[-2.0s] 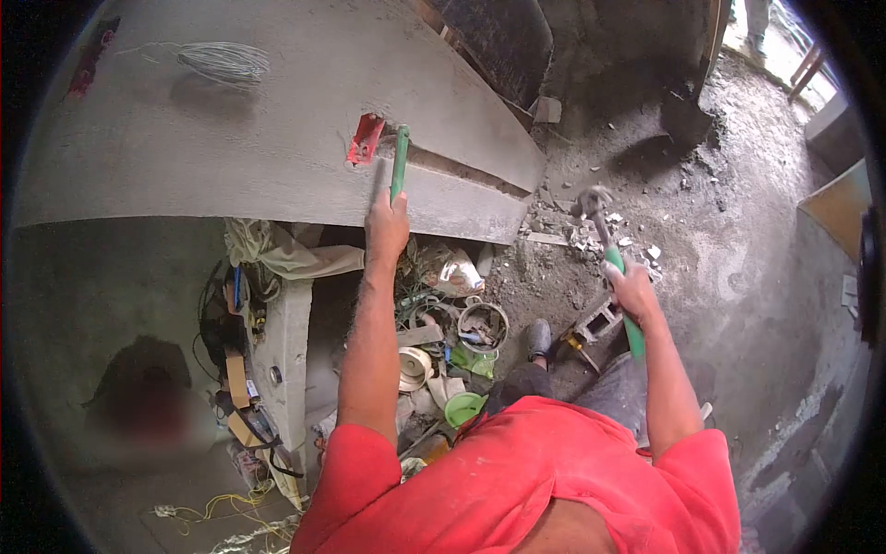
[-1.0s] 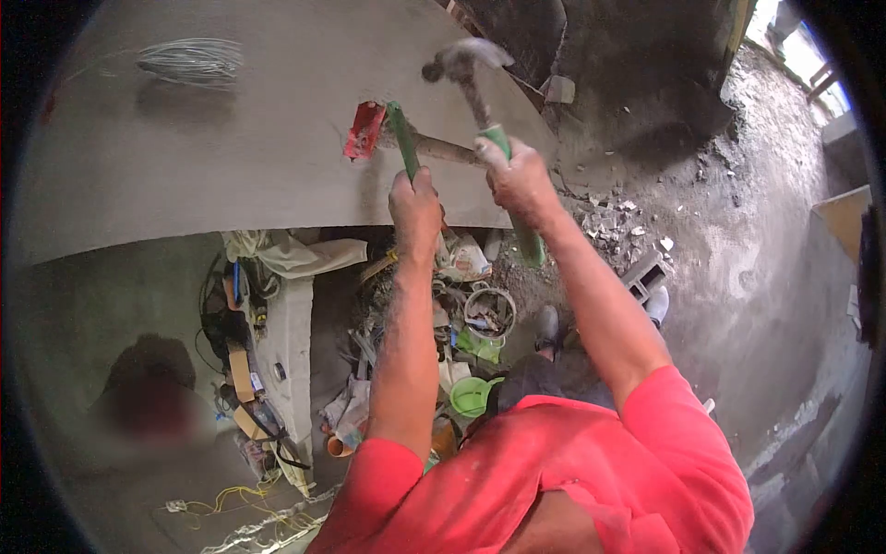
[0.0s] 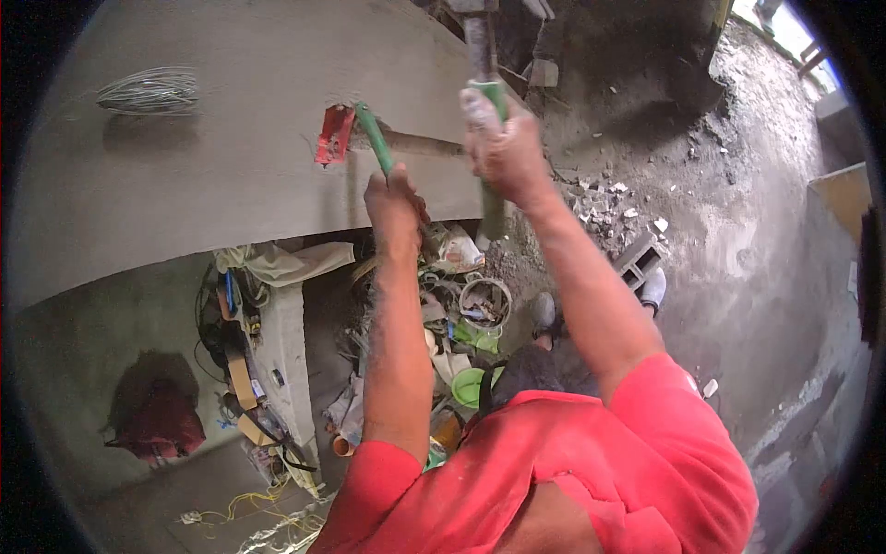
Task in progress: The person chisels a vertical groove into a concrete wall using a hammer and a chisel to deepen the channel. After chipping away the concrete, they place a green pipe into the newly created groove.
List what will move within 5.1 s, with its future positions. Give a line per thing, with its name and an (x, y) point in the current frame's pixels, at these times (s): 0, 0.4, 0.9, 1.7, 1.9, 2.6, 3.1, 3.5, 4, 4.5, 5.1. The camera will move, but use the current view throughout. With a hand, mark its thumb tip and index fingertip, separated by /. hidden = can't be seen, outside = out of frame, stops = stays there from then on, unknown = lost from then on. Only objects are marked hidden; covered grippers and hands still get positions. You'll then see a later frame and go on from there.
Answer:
claw hammer with green handle: (489, 100) (541, 222) (615, 258) (561, 216) (538, 209) (447, 203) (459, 205) (459, 212) (480, 216) (514, 209) (503, 180)
green pipe chisel with nail tip: (386, 162) (450, 263) (383, 180) (390, 190) (389, 191) (396, 192) (394, 190) (393, 188) (394, 197) (388, 172) (394, 171)
left hand: (401, 159)/(406, 171) (456, 267)/(449, 271) (392, 192)/(390, 205) (402, 196)/(397, 206) (402, 195)/(398, 207) (409, 192)/(404, 204) (407, 195)/(403, 205) (407, 192)/(404, 200) (402, 208)/(387, 195) (396, 179)/(392, 199) (401, 173)/(401, 190)
right hand: (455, 110)/(460, 126) (531, 221)/(536, 231) (610, 252)/(606, 271) (557, 210)/(546, 229) (534, 203)/(522, 225) (447, 187)/(439, 213) (464, 185)/(447, 209) (463, 192)/(443, 212) (487, 194)/(468, 216) (518, 197)/(497, 218) (492, 174)/(473, 191)

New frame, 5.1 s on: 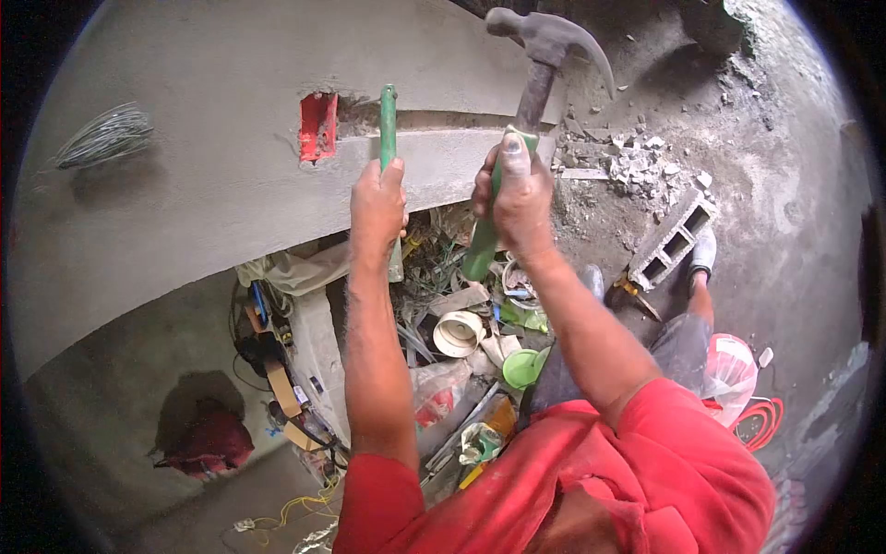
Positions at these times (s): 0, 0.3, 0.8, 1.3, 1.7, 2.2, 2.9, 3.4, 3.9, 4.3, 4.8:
claw hammer with green handle: (518, 143) (499, 144) (497, 136) (568, 136) (586, 135) (483, 109) (586, 68) (463, 151) (452, 131) (450, 126) (490, 126)
green pipe chisel with nail tip: (388, 154) (376, 151) (377, 150) (405, 124) (376, 149) (376, 142) (387, 154) (373, 152) (370, 145) (370, 141) (405, 163)
left hand: (396, 155)/(401, 174) (385, 156)/(396, 166) (387, 151)/(398, 157) (407, 122)/(423, 133) (384, 150)/(395, 161) (388, 140)/(397, 156) (393, 158)/(394, 179) (379, 154)/(382, 171) (377, 141)/(388, 162) (378, 131)/(390, 154) (416, 160)/(426, 180)
right hand: (501, 137)/(484, 161) (479, 141)/(472, 169) (445, 135)/(461, 131) (546, 126)/(553, 155) (572, 123)/(571, 155) (459, 96)/(471, 127) (570, 49)/(559, 93) (429, 147)/(450, 162) (430, 126)/(453, 150) (427, 122)/(452, 135) (459, 125)/(488, 153)

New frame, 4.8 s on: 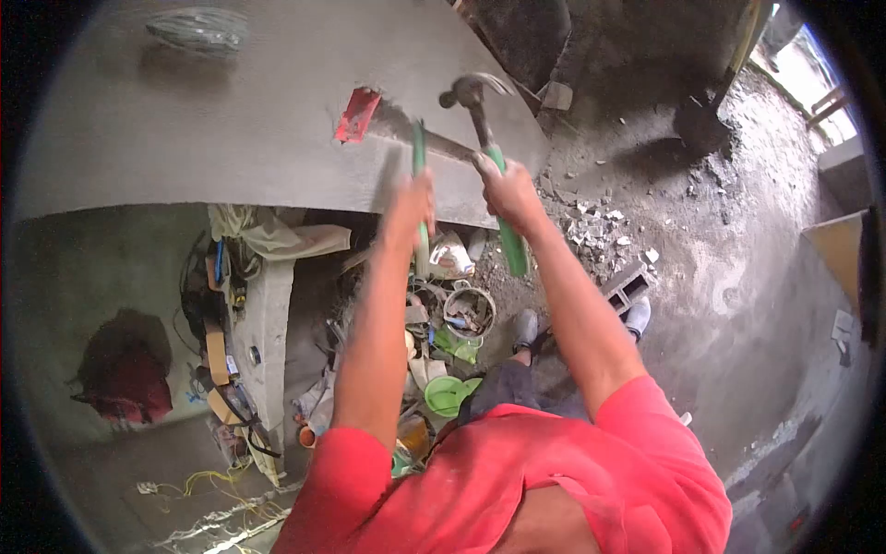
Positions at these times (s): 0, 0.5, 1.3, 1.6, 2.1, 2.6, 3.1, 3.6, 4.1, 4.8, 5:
claw hammer with green handle: (494, 162) (558, 238) (589, 254) (591, 251) (604, 239) (433, 209) (467, 219) (434, 223) (479, 238) (457, 205) (439, 222)
green pipe chisel with nail tip: (419, 169) (374, 176) (382, 174) (380, 176) (383, 180) (385, 176) (390, 178) stops
left hand: (430, 169)/(430, 188) (383, 183)/(378, 195) (388, 184)/(371, 189) (390, 183)/(383, 197) (390, 185)/(374, 192) (393, 182)/(375, 188) (398, 184)/(379, 186) (400, 186)/(381, 187) (405, 186)/(388, 186) stops
right hand: (474, 154)/(485, 181) (549, 224)/(548, 243) (581, 248)/(579, 266) (584, 245)/(581, 262) (596, 232)/(590, 249) (427, 202)/(422, 216) (455, 205)/(443, 220) (439, 206)/(427, 224) (481, 218)/(468, 237) (451, 195)/(443, 212) (438, 202)/(428, 220)

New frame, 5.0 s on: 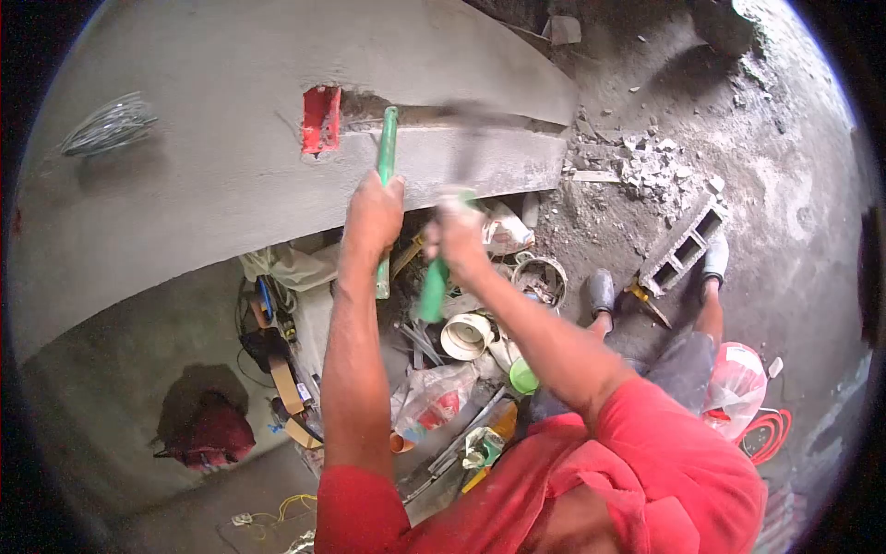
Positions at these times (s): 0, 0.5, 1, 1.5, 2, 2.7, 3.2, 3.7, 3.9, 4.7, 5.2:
claw hammer with green handle: (451, 211) (470, 203) (478, 206) (518, 210) (457, 198) (455, 201) (515, 216) (436, 201) (467, 216) (488, 205) (498, 196)
right hand: (443, 188)/(439, 212) (466, 177)/(459, 204) (472, 178)/(452, 201) (513, 184)/(503, 214) (458, 169)/(453, 197) (455, 174)/(450, 203) (517, 189)/(503, 214) (439, 171)/(427, 200) (474, 175)/(452, 197) (492, 174)/(470, 198) (506, 163)/(489, 189)

